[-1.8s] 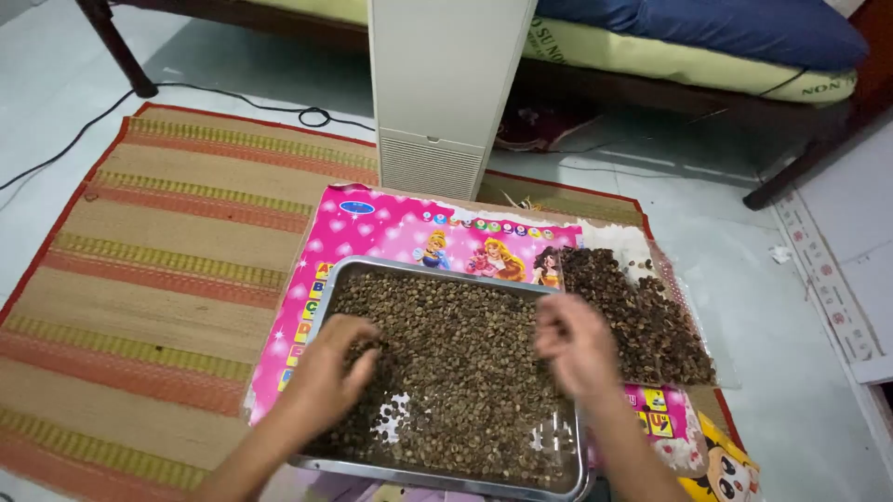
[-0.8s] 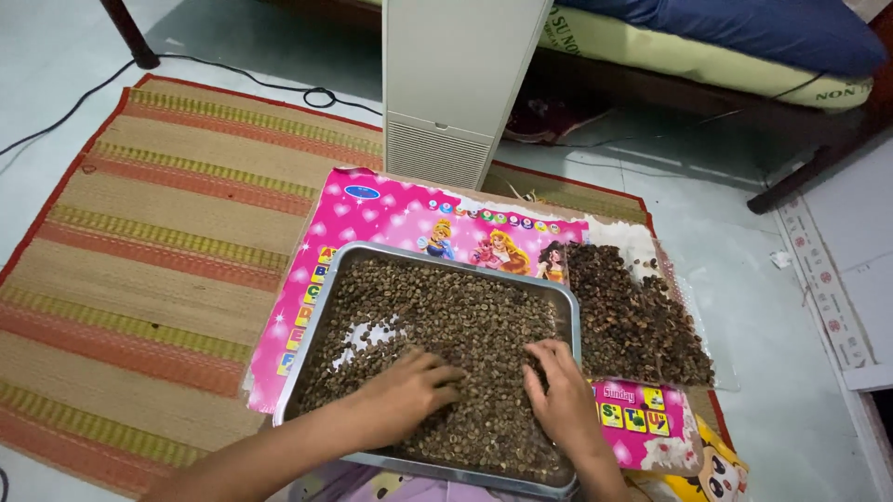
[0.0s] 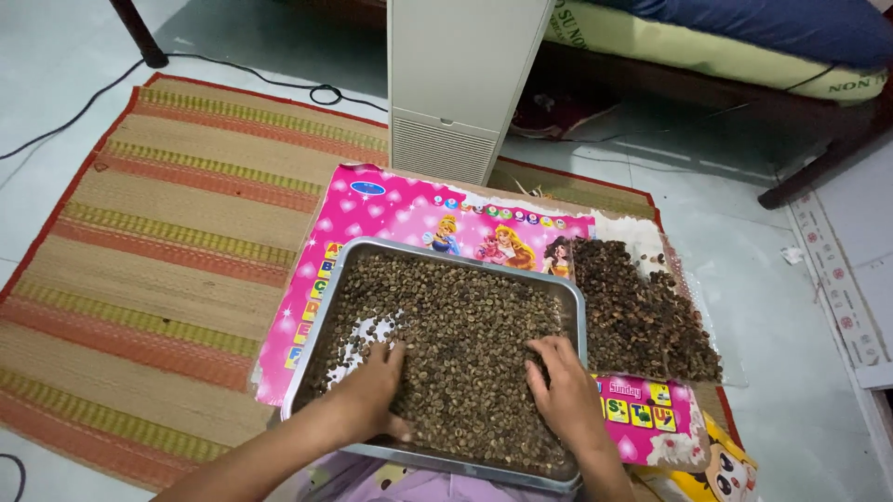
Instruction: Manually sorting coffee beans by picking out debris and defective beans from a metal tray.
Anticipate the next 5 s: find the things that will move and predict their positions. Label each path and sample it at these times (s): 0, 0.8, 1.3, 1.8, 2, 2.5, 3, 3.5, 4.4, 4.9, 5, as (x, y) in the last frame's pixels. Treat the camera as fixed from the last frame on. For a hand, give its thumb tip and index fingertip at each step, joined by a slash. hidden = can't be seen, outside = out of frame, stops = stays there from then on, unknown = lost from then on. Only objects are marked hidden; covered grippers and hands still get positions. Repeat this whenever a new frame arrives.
left hand: (403, 442)/(402, 346) (375, 336)/(394, 327) (398, 329)/(408, 327) (386, 314)/(399, 306) (379, 308)/(393, 304) (401, 347)/(405, 343) (374, 300)/(382, 294) (384, 321)/(372, 319) (362, 309)/(374, 306) (375, 309)/(380, 303) (372, 303)/(378, 296)
right hand: (530, 369)/(532, 344) (530, 371)/(532, 346) (528, 370)/(530, 346) (452, 341)/(439, 334) (423, 336)/(421, 329) (443, 313)/(435, 320) (431, 348)/(431, 352) (416, 304)/(407, 301) (403, 291)/(400, 280) (417, 299)/(410, 293) (415, 315)/(402, 309)

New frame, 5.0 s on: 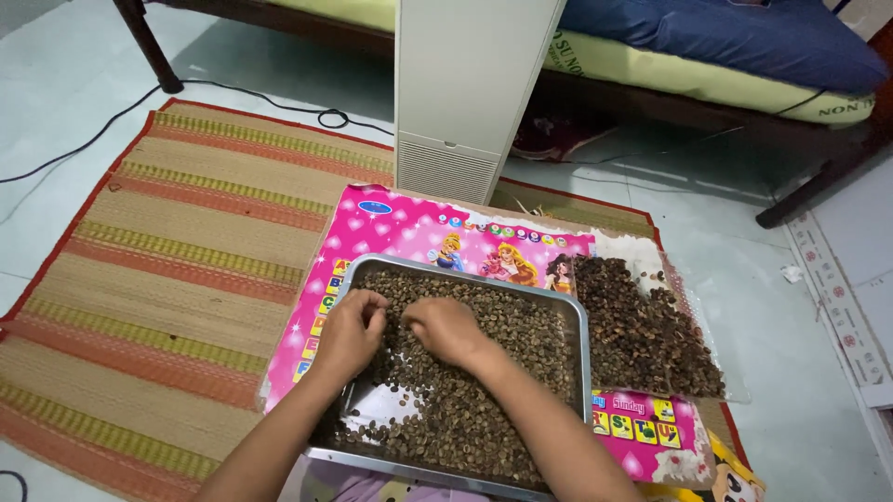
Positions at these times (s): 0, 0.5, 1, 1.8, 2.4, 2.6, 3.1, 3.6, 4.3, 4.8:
left hand: (376, 315)/(382, 309) (367, 321)/(372, 313) (368, 330)/(369, 330) (349, 306)/(344, 293) (361, 341)/(365, 340) (359, 349)/(359, 351) (377, 345)/(369, 346) (462, 306)/(460, 301) (466, 303)/(467, 294) (453, 304)/(455, 303)
right hand: (418, 327)/(405, 321) (414, 325)/(414, 325) (413, 314)/(411, 317) (398, 331)/(394, 327) (405, 329)/(406, 333) (405, 327)/(408, 334) (436, 288)/(424, 286) (449, 294)/(437, 288) (640, 292)/(637, 288) (541, 313)/(541, 312)

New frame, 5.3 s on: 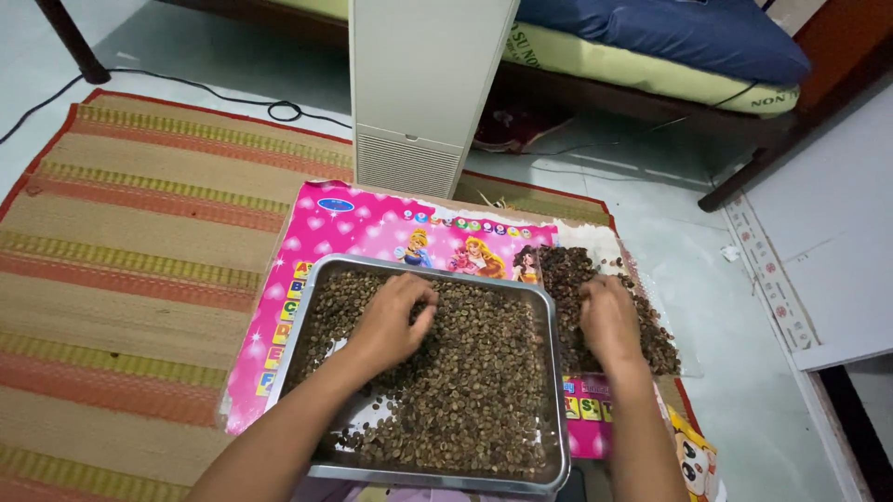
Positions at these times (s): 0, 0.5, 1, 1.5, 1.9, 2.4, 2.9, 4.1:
left hand: (428, 311)/(429, 305) (402, 343)/(419, 337) (408, 424)/(443, 341) (383, 320)/(395, 318) (410, 315)/(422, 297) (388, 282)/(395, 273) (364, 303)/(389, 305) (373, 321)/(370, 315)
right hand: (590, 302)/(583, 292) (447, 387)/(460, 322) (513, 395)/(471, 390) (461, 318)/(451, 304) (467, 306)/(467, 306) (472, 291)/(468, 294) (416, 313)/(405, 309) (464, 285)/(451, 286)

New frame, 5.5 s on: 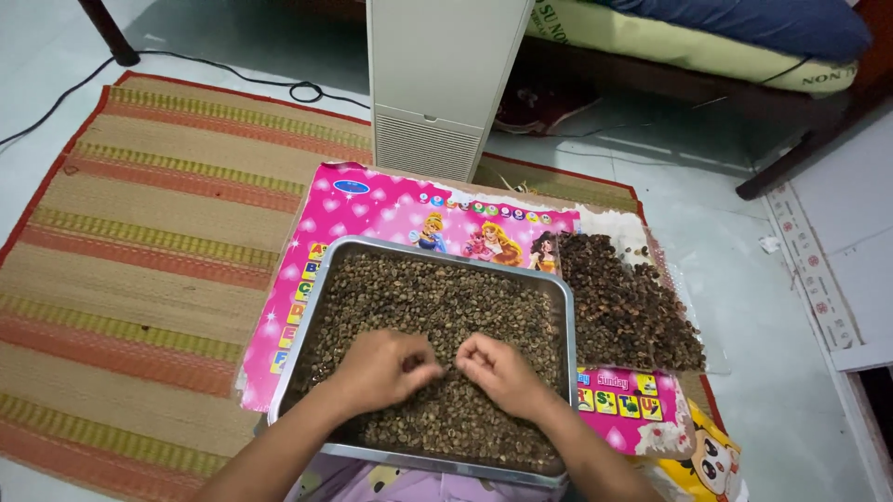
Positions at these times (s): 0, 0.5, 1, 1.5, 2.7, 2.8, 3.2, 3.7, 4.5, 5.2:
left hand: (435, 374)/(427, 370) (420, 358)/(417, 351) (429, 396)/(433, 387) (418, 337)/(425, 336) (432, 336)/(436, 328) (454, 347)/(463, 347) (483, 391)/(493, 377) (343, 301)/(350, 294) (336, 292)/(346, 282) (343, 274)/(342, 269)
right hand: (462, 367)/(461, 365) (459, 387)/(452, 380) (484, 343)/(485, 346) (531, 324)/(512, 327) (475, 333)/(477, 340) (446, 340)/(423, 345) (476, 359)/(454, 355) (587, 308)/(600, 283) (525, 365)/(528, 339) (522, 367)/(527, 342)

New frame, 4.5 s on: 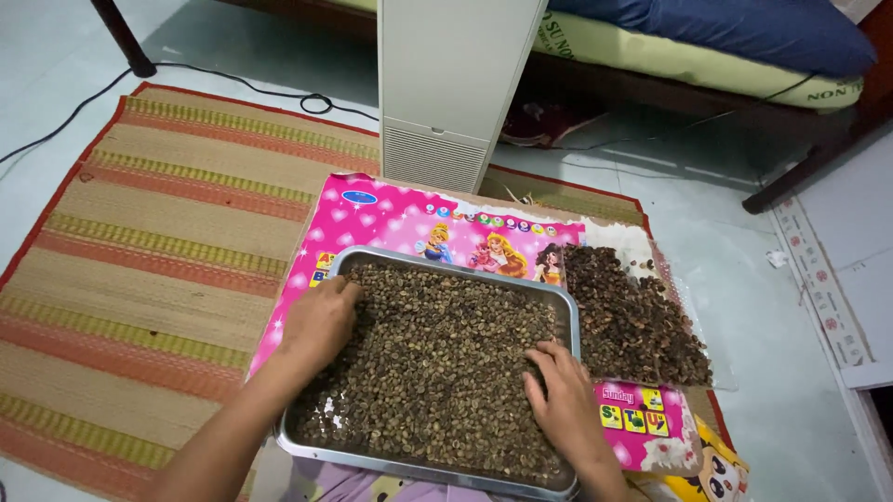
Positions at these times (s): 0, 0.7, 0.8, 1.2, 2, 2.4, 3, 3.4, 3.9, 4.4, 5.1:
left hand: (342, 301)/(351, 291) (348, 283)/(348, 278) (354, 284)/(350, 281) (346, 278)/(356, 274) (329, 303)/(324, 311) (349, 311)/(345, 320) (336, 344)/(348, 363) (317, 329)/(333, 331) (341, 345)/(355, 334) (379, 373)/(381, 366) (401, 345)/(413, 350)
right hand: (527, 379)/(531, 352) (524, 381)/(530, 356) (524, 381)/(529, 356) (524, 381)/(529, 355) (522, 382)/(526, 355) (523, 382)/(527, 356) (480, 448)/(467, 387) (368, 432)/(337, 407) (479, 346)/(474, 318) (519, 366)/(520, 348) (525, 367)/(522, 353)

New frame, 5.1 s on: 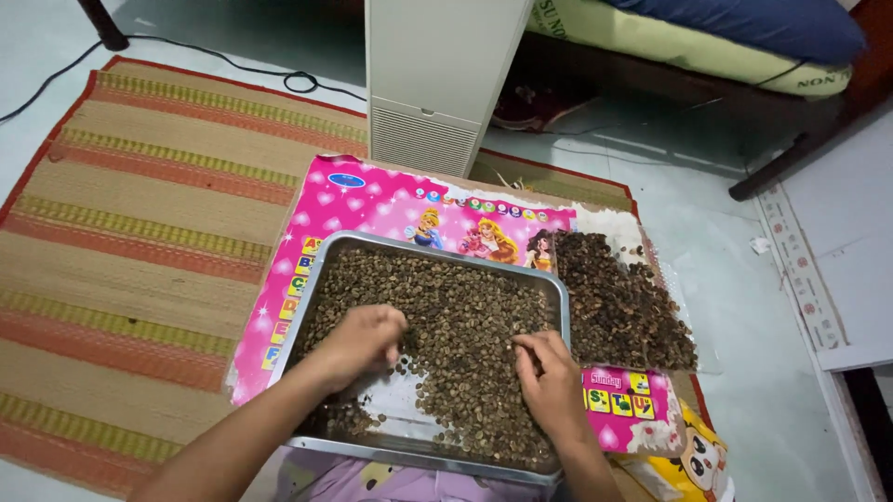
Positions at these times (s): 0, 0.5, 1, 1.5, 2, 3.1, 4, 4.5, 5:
left hand: (396, 332)/(407, 337) (400, 302)/(411, 288) (371, 269)/(383, 266) (349, 261)/(361, 258) (363, 265)/(373, 263) (433, 377)/(430, 371) (397, 287)/(397, 304) (398, 284)/(412, 294) (401, 288)/(416, 297)
right hand: (520, 354)/(517, 339) (446, 362)/(432, 310) (489, 316)/(480, 308) (479, 312)/(474, 305) (483, 311)/(471, 303) (481, 319)/(463, 312) (499, 320)/(494, 311) (463, 343)/(454, 327) (453, 340)/(452, 331)

